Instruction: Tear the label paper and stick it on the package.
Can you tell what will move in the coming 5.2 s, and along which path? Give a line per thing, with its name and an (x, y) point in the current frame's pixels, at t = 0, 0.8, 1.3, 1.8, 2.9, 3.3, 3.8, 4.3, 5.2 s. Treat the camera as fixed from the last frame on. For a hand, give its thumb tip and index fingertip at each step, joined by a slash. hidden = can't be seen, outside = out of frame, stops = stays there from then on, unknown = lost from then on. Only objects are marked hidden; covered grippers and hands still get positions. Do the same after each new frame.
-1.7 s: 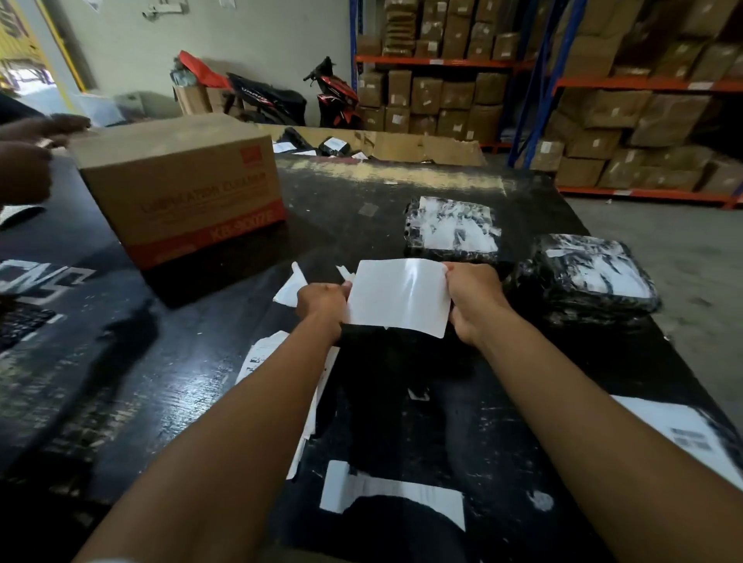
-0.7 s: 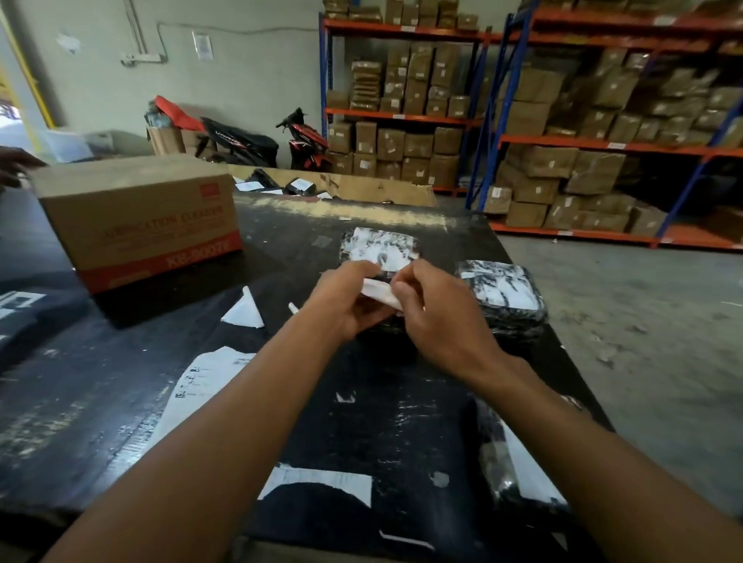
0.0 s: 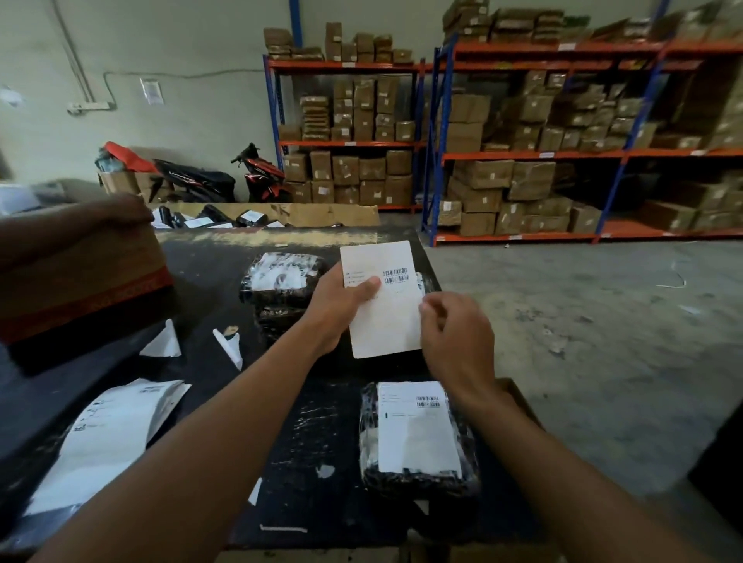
white shipping label with barcodes: (382, 298) (396, 269) (399, 263) (399, 280) (398, 288) stops
left hand: (376, 279)/(374, 265) (373, 262)/(372, 260) (380, 256)/(365, 249) (380, 271)/(355, 261) (379, 281)/(353, 266) (380, 281)/(357, 264) (379, 280)/(356, 271) (379, 296)/(370, 284) (374, 307)/(373, 293)
right hand: (427, 299)/(421, 302) (411, 261)/(408, 265) (418, 261)/(427, 252) (417, 276)/(431, 268) (411, 284)/(426, 273) (412, 283)/(423, 273) (409, 284)/(426, 282) (406, 298)/(417, 282) (409, 308)/(414, 285)

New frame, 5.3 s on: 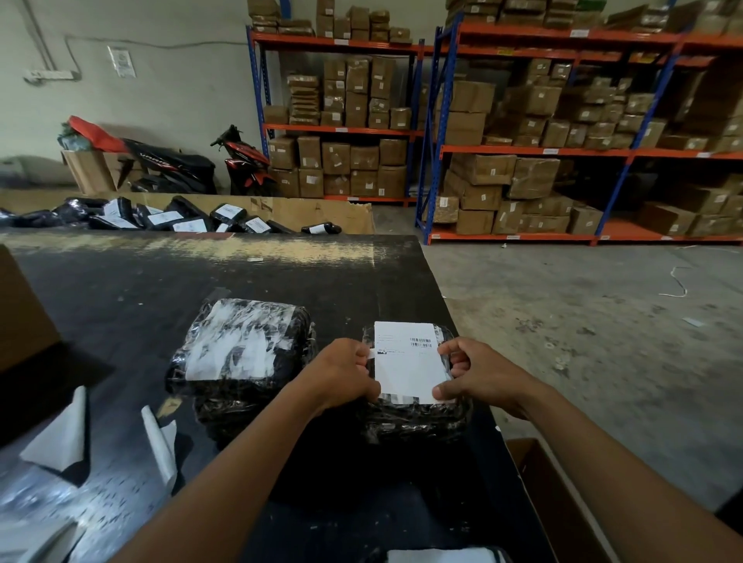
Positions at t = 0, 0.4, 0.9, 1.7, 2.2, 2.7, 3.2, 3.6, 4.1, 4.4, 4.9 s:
left hand: (374, 391)/(368, 361) (404, 341)/(402, 323) (403, 357)/(406, 329) (395, 362)/(405, 338) (397, 366)/(401, 337) (393, 366)/(399, 338) (395, 365)/(400, 340) (395, 367)/(399, 342) (395, 366)/(397, 340) (394, 363)/(399, 338) (381, 433)/(392, 389)
right hand: (432, 396)/(434, 357) (437, 340)/(435, 324) (419, 324)/(413, 307) (448, 321)/(444, 322) (437, 336)/(430, 318) (422, 365)/(412, 332) (436, 386)/(424, 351) (419, 408)/(416, 368) (454, 430)/(444, 391) (446, 373)/(440, 336) (437, 380)/(424, 351)

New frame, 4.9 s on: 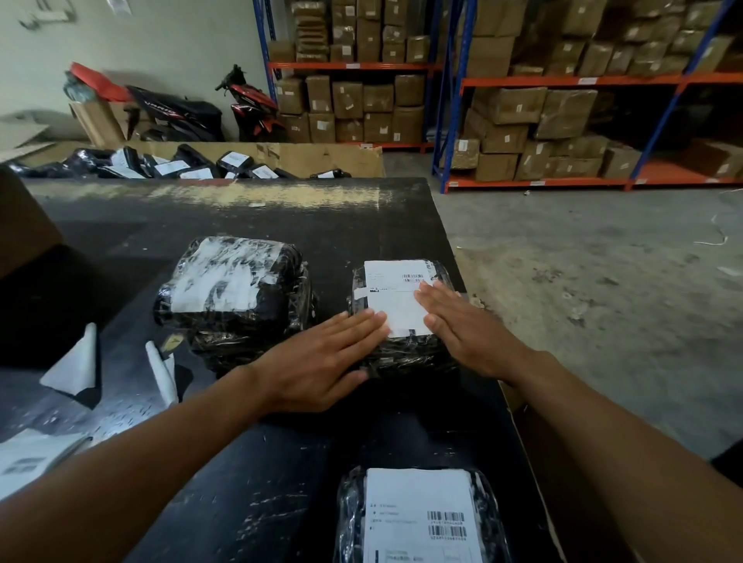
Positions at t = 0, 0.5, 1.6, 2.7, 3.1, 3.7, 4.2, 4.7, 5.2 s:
white shipping label with barcodes: (401, 297) (398, 297) (400, 295) (402, 296) (400, 296) (401, 297) (400, 298) (406, 295) (409, 267)
black plastic-wrapped package: (402, 308) (402, 308) (402, 308) (402, 308) (402, 308) (403, 307) (403, 308) (409, 305) (411, 276)
left hand: (366, 365)/(381, 324) (350, 362)/(366, 331) (378, 277)/(383, 261) (386, 261)/(377, 278) (372, 284)/(362, 285) (371, 292)/(353, 268) (370, 299)/(365, 276) (372, 292)/(356, 266) (372, 262)/(355, 235)
right hand: (428, 316)/(417, 288) (430, 317)/(418, 290) (431, 316)/(417, 289) (429, 316)/(416, 289) (430, 315)/(417, 289) (429, 297)/(433, 281) (421, 289)/(431, 280) (425, 290)/(451, 273) (428, 260)/(444, 246)

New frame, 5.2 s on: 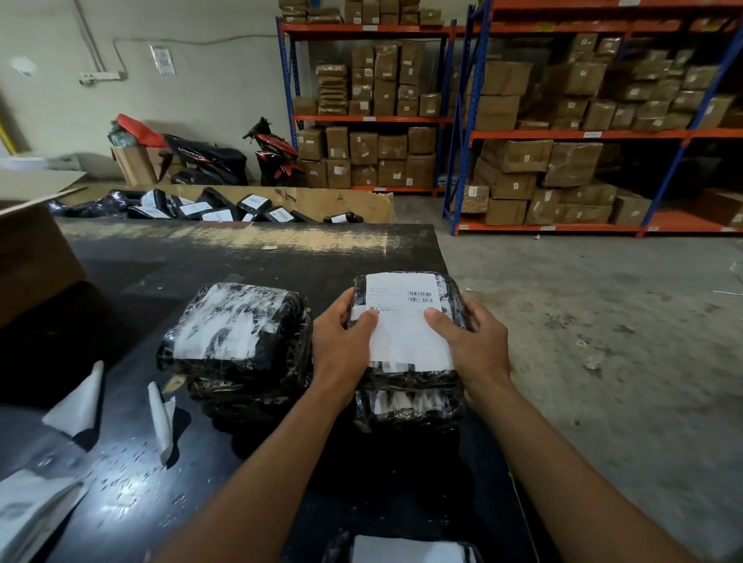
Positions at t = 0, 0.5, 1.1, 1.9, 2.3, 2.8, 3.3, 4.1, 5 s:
white shipping label with barcodes: (405, 322) (401, 404) outside outside outside outside stops
black plastic-wrapped package: (407, 330) (404, 412) outside outside outside outside stops
white label with small pictures: hidden outside outside outside outside outside outside (37, 533) (148, 474)
left hand: (371, 314)/(356, 287) (354, 396)/(341, 355) outside outside/(345, 562) outside/(333, 549) outside/(264, 537) outside outside (40, 495)/(61, 441)
right hand: (425, 314)/(443, 299) (428, 393)/(466, 365) outside outside outside outside/(430, 531) outside outside outside/(63, 538)

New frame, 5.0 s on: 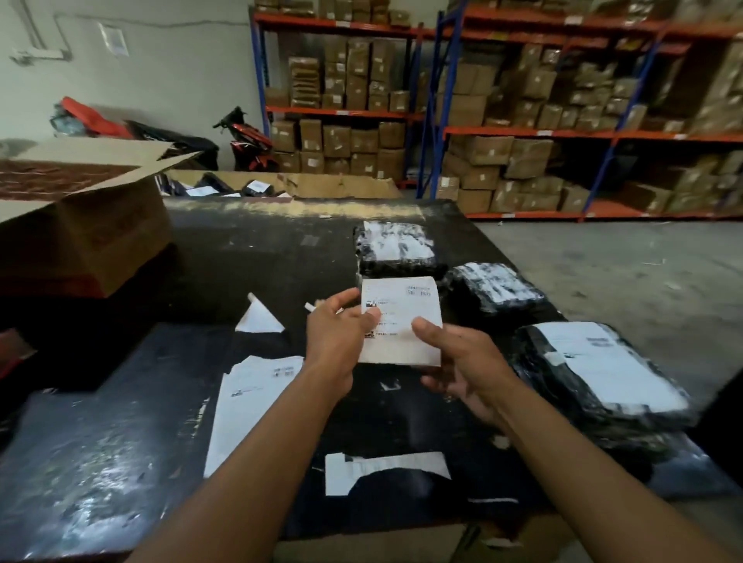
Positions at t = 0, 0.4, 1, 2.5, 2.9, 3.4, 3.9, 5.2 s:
white label with small pictures: (401, 320) (470, 284) (462, 278) (431, 333) (395, 319) (395, 312) (402, 321) (393, 311)
white backing sheet: hidden hidden hidden hidden hidden (374, 327) (303, 318) (300, 310)
left hand: (380, 312)/(363, 292) (434, 307)/(437, 308) (434, 307)/(440, 306) (433, 313)/(441, 313) (406, 319)/(407, 319) (355, 313)/(356, 316) (246, 317)/(249, 324) (298, 327)/(287, 318)
right hand: (409, 324)/(406, 330) (473, 288)/(472, 281) (469, 278)/(468, 273) (451, 294)/(446, 304) (442, 305)/(434, 311) (452, 315)/(443, 312) (452, 313)/(443, 312) (426, 281)/(416, 286)

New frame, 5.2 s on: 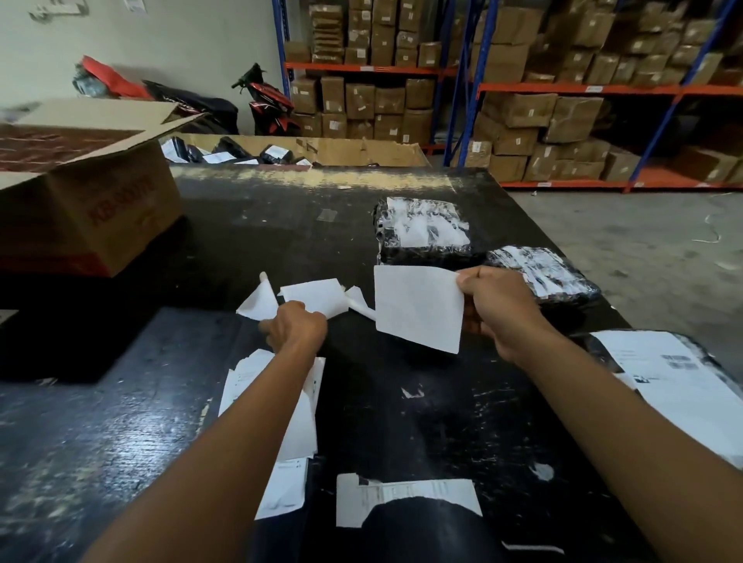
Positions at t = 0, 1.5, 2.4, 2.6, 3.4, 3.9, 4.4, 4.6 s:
white label with small pictures: (419, 306) (601, 250) (557, 254) (551, 254) (543, 268) (541, 269) stops
left hand: (311, 319)/(299, 308) (575, 241)/(571, 236) (536, 245)/(520, 240) (527, 243)/(505, 234) (517, 259)/(496, 248) (518, 259)/(497, 248) (516, 260)/(495, 258) (516, 261)/(495, 257)
right hand: (462, 276)/(449, 282) (638, 233)/(638, 240) (573, 244)/(584, 240) (566, 245)/(583, 233) (554, 261)/(574, 249) (552, 262)/(569, 251) (557, 262)/(586, 268) (555, 261)/(578, 264)

